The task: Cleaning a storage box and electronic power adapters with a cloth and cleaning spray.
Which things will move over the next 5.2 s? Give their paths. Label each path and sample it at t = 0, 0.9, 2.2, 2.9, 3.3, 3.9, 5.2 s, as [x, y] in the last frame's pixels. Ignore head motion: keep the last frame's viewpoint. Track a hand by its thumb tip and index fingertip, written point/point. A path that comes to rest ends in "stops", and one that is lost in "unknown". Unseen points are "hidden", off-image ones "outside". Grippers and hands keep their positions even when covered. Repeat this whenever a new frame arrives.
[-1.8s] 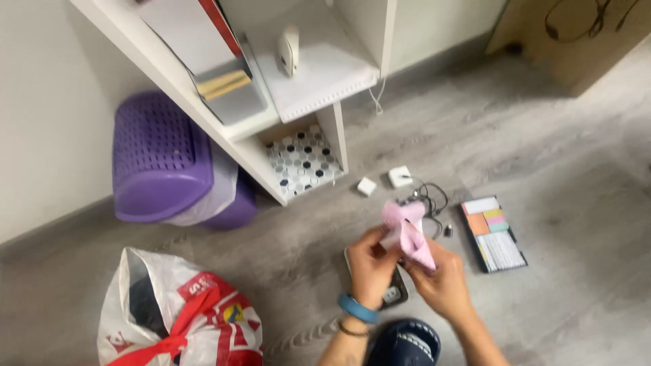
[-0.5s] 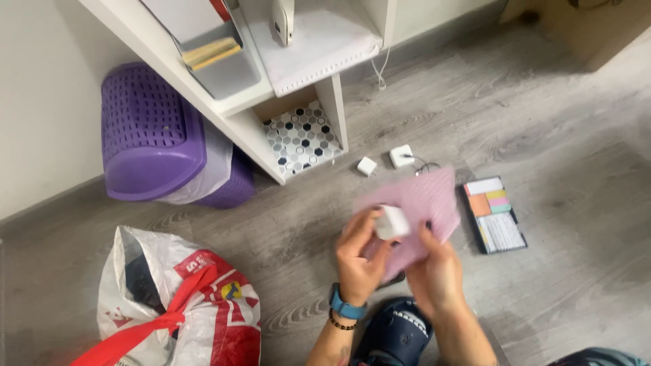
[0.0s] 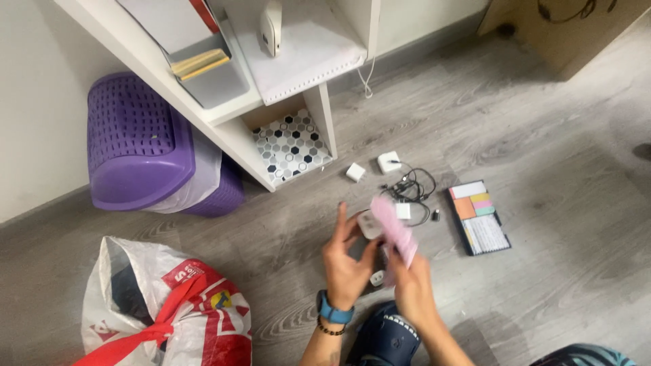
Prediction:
pink cleaning cloth: [395, 230] [385, 263] [471, 279] [409, 230] [385, 238] [390, 228] [411, 246]
small white power adapter: [369, 225] [349, 229] hidden hidden hidden hidden hidden
small white power adapter: [403, 210] [403, 210] [403, 219] [389, 238] [366, 238] [369, 244] [356, 237]
left hand: [382, 239]/[354, 200] [359, 237]/[345, 216] [402, 214]/[409, 204] [393, 249]/[396, 224] [371, 247]/[360, 217] [388, 257]/[364, 230] [367, 247]/[363, 232]
right hand: [398, 241]/[386, 248] [404, 271]/[397, 276] [497, 283]/[486, 272] [400, 239]/[400, 238] [389, 237]/[380, 233] [391, 233]/[383, 233] [428, 246]/[416, 243]

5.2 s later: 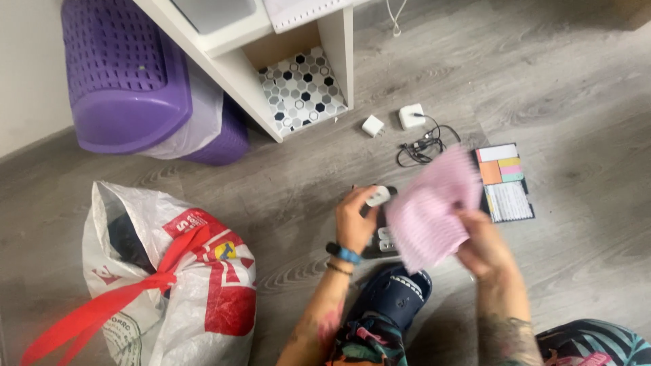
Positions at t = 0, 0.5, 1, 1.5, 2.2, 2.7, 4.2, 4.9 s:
pink cleaning cloth: [432, 208] [452, 214] [448, 217] [437, 169] [401, 185] [407, 201] [401, 208] [377, 190]
small white power adapter: [377, 196] [389, 228] stops
small white power adapter: [372, 126] [372, 126] [366, 123] [403, 176] [397, 210] [408, 229] [389, 212] [372, 203]
left hand: [384, 206]/[382, 190] [384, 225]/[388, 213] [371, 136]/[379, 120] [407, 190]/[405, 170] [390, 231]/[393, 199] [412, 247]/[403, 214] [395, 227]/[390, 202] [375, 210]/[373, 208]
right hand: [452, 209]/[437, 205] [475, 217]/[468, 208] [469, 221]/[460, 214] [437, 196]/[428, 204] [403, 216]/[389, 206] [416, 212]/[407, 209] [422, 208]/[405, 207] [400, 218]/[395, 199]

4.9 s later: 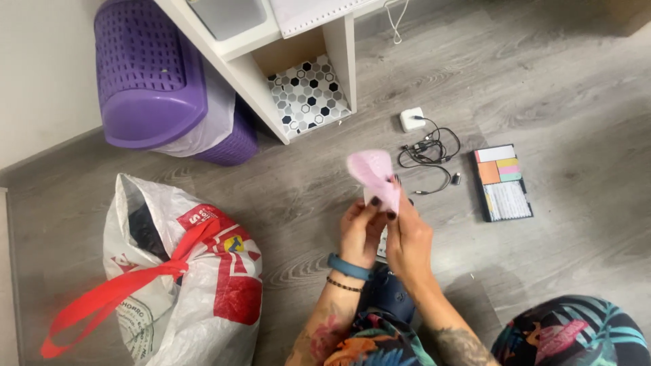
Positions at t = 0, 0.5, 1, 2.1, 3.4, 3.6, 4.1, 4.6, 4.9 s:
pink cleaning cloth: [374, 179] [476, 224] [426, 229] [460, 199] [501, 208] [506, 207] [513, 233] [562, 273] [520, 276]
small white power adapter: [373, 199] [397, 216] [389, 214] [389, 214] hidden hidden hidden hidden hidden
large white square power adapter: [412, 119] [412, 119] [412, 119] [406, 115] hidden hidden [507, 236] [535, 296] [523, 284]
grey plastic storage box: [382, 242] [382, 242] [382, 227] [393, 191] stops
left hand: [375, 203]/[373, 201] [390, 215]/[399, 204] [348, 223]/[348, 220] [400, 137]/[396, 108] [516, 298]/[519, 197] [546, 311]/[532, 208] [535, 286]/[506, 200] [568, 335]/[537, 207] [575, 340]/[598, 277]
right hand: [396, 205]/[392, 188] [487, 236]/[475, 223] [431, 232]/[420, 228] [484, 208]/[468, 196] [579, 311]/[519, 244] [569, 315]/[531, 249] [613, 295]/[561, 282] [530, 345]/[566, 283] [531, 315]/[556, 295]

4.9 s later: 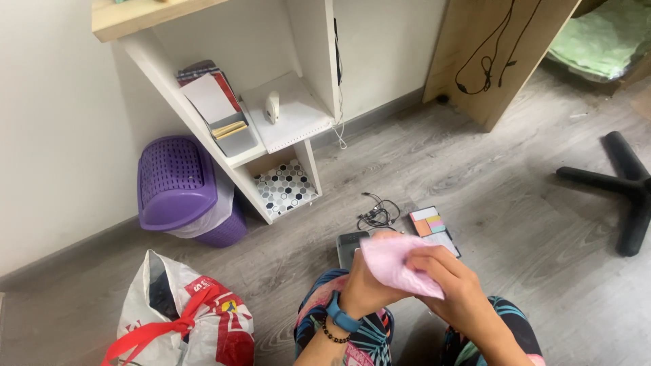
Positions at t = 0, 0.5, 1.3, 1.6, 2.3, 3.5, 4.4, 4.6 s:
pink cleaning cloth: [399, 262] [420, 259] [409, 267] [426, 254] [419, 255] [418, 262] [411, 246] [423, 229]
large white square power adapter: [391, 259] [387, 256] [398, 270] [402, 275] [398, 277] [391, 271] [380, 222] [409, 234]
left hand: [424, 287]/[418, 248] [424, 280]/[397, 230] [420, 303]/[400, 246] [425, 299]/[406, 240] [417, 300]/[409, 244] [406, 288]/[395, 238] [381, 234]/[366, 200] [419, 259]/[404, 213]
right hand: [412, 285]/[412, 265] [419, 279]/[424, 267] [437, 281]/[442, 256] [440, 261]/[435, 254] [435, 277]/[430, 268] [437, 276]/[438, 257] [441, 232]/[404, 218] [437, 235]/[406, 226]

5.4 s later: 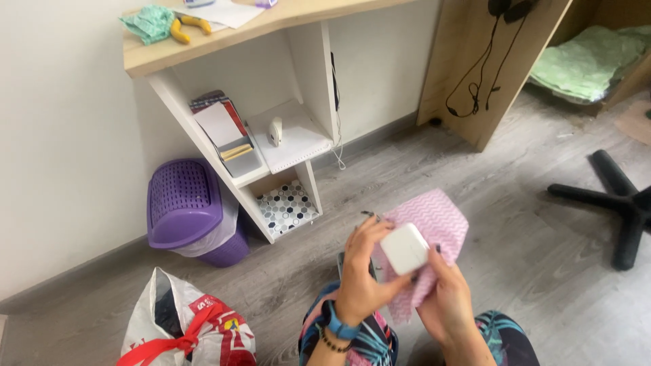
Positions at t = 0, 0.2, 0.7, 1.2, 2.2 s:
pink cleaning cloth: [429, 236] [414, 219] [388, 252] [411, 275] [391, 286]
large white square power adapter: [405, 248] [397, 240] [386, 257] [359, 266] [357, 266]
left hand: [410, 271]/[389, 227] [406, 264]/[390, 224] [378, 262]/[383, 245] [356, 268]/[357, 261] [351, 276]/[354, 271]
right hand: [438, 247]/[413, 234] [423, 241]/[404, 234] [407, 239]/[391, 238] [427, 271]/[415, 268] [404, 286]/[392, 285]

